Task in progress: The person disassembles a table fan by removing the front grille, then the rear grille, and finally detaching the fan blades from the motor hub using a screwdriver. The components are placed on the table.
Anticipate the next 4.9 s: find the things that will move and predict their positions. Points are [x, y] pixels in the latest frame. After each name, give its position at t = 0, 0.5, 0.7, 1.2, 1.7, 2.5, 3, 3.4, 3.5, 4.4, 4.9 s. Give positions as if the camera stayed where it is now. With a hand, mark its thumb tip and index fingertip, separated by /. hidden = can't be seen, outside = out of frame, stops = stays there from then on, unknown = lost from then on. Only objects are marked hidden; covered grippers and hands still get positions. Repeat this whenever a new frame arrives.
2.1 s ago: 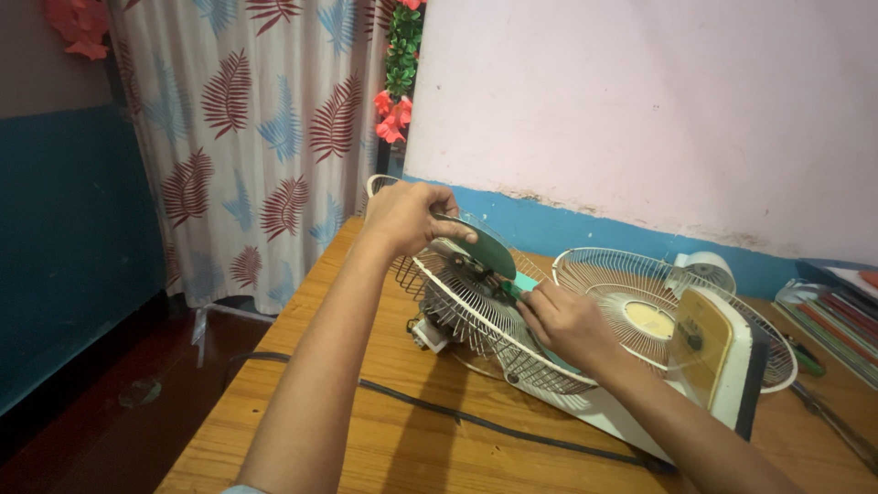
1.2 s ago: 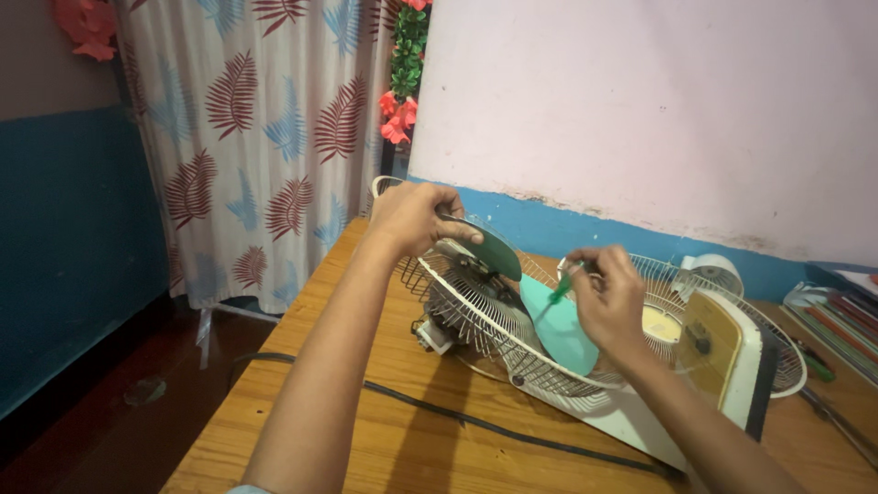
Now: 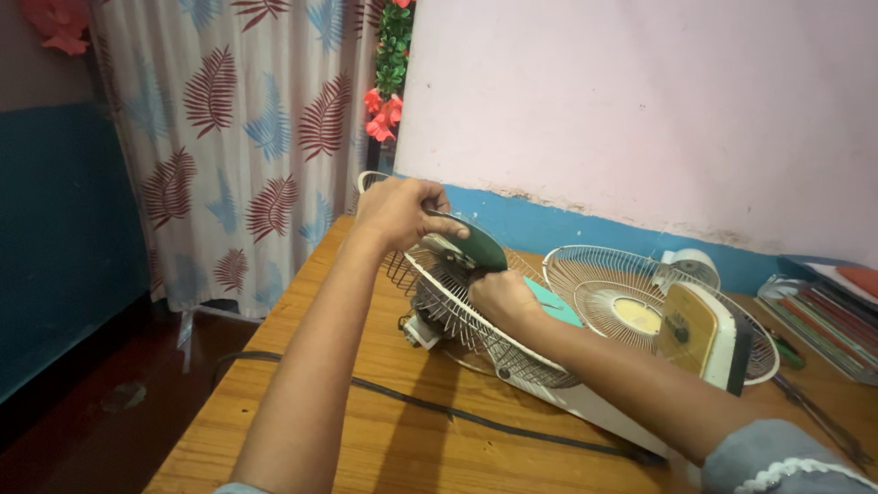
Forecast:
green-handled screwdriver: [547, 305] hidden hidden hidden hidden hidden hidden hidden hidden [552, 263] [517, 279]
right hand: [491, 297]/[497, 304] [495, 299]/[498, 305] [499, 303]/[501, 308] [500, 309]/[506, 306] [503, 307]/[508, 305] [503, 305]/[504, 298] [501, 307]/[507, 308] [507, 301]/[491, 290] [530, 290]/[531, 283] [535, 272]/[532, 264] [523, 279]/[515, 277]

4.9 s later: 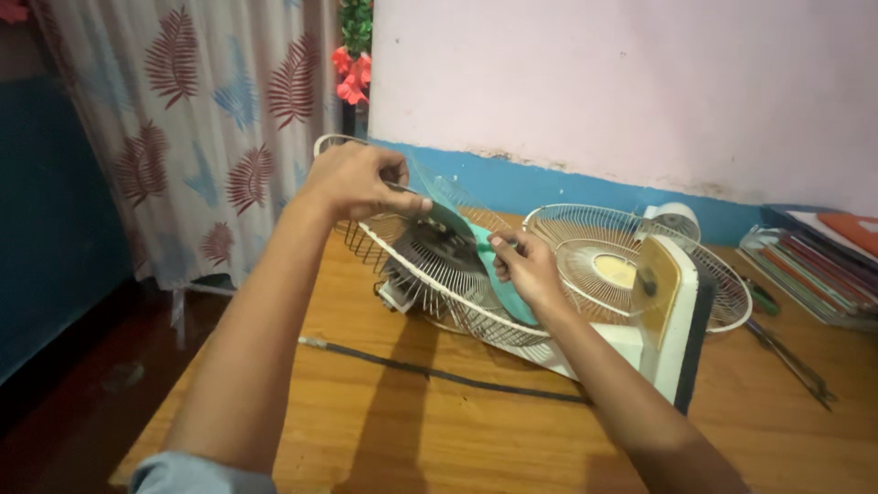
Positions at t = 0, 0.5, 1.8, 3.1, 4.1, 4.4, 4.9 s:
green-handled screwdriver: [491, 246] [485, 254] [486, 240] [480, 246] [472, 248] [469, 249] [477, 247]
teal fan blade assembly: [471, 239] [465, 229] [469, 229] [469, 227] [468, 220] [467, 231] [467, 230]
left hand: [426, 213]/[390, 189] [437, 172]/[389, 158] [438, 160]/[396, 146] [440, 167]/[394, 154] stops
right hand: [497, 245]/[489, 243] [490, 261]/[486, 249] [489, 252]/[493, 243] [490, 260]/[486, 256] [471, 256]/[460, 245] [480, 255]/[480, 251] [487, 263]/[492, 259]

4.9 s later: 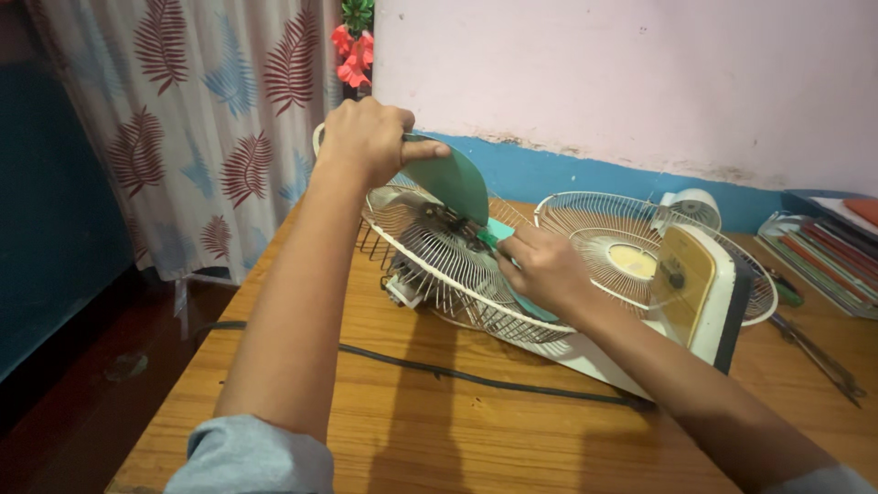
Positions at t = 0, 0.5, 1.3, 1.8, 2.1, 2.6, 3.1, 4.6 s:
green-handled screwdriver: [488, 239] [486, 244] [486, 245] [474, 232] [480, 241] [488, 241] [484, 239] [558, 220]
right hand: [499, 256]/[504, 252] [498, 260]/[501, 256] [491, 259]/[501, 261] [486, 254]/[485, 244] [489, 253]/[495, 250] [497, 257]/[504, 251] [488, 254]/[499, 248] [565, 195]/[547, 191]

